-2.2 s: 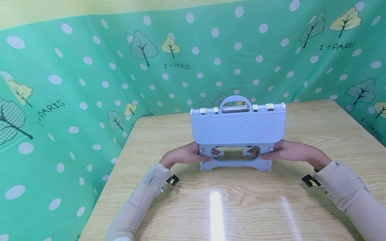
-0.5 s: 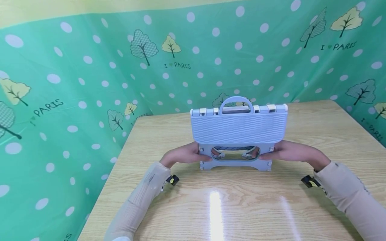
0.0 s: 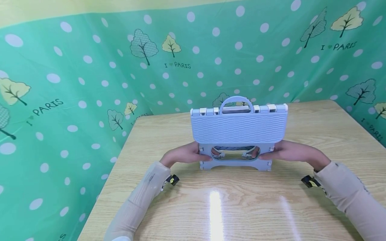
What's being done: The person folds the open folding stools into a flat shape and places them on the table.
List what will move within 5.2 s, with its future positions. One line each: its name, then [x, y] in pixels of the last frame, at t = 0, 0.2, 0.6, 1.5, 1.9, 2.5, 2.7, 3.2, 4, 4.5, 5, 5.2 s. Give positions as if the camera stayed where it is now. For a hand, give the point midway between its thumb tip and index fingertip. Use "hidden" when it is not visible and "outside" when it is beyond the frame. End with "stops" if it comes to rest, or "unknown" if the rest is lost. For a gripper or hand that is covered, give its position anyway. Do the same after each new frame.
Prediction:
left hand: [213, 152] [213, 152] [213, 153] [213, 152] [206, 150] [206, 140] stops
right hand: [257, 152] [257, 152] [257, 152] [256, 152] [263, 143] [263, 136] stops

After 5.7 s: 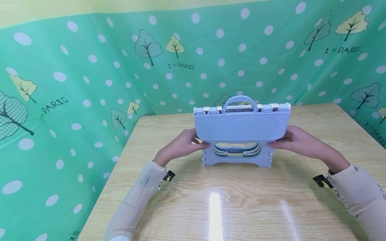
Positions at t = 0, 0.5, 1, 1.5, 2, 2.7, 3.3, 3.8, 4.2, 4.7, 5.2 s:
light blue plastic folding stool: [240, 133] [240, 132] [240, 131] [240, 131] [239, 130] [240, 130] [239, 129] [239, 130] [239, 130] [239, 132] [237, 147]
left hand: [209, 138] [209, 138] [209, 138] [209, 138] [209, 138] [209, 138] [209, 138] [209, 138] [209, 138] [209, 138] [206, 149]
right hand: [265, 136] [265, 134] [265, 134] [265, 134] [265, 134] [265, 133] [265, 133] [265, 135] [265, 135] [266, 137] [264, 149]

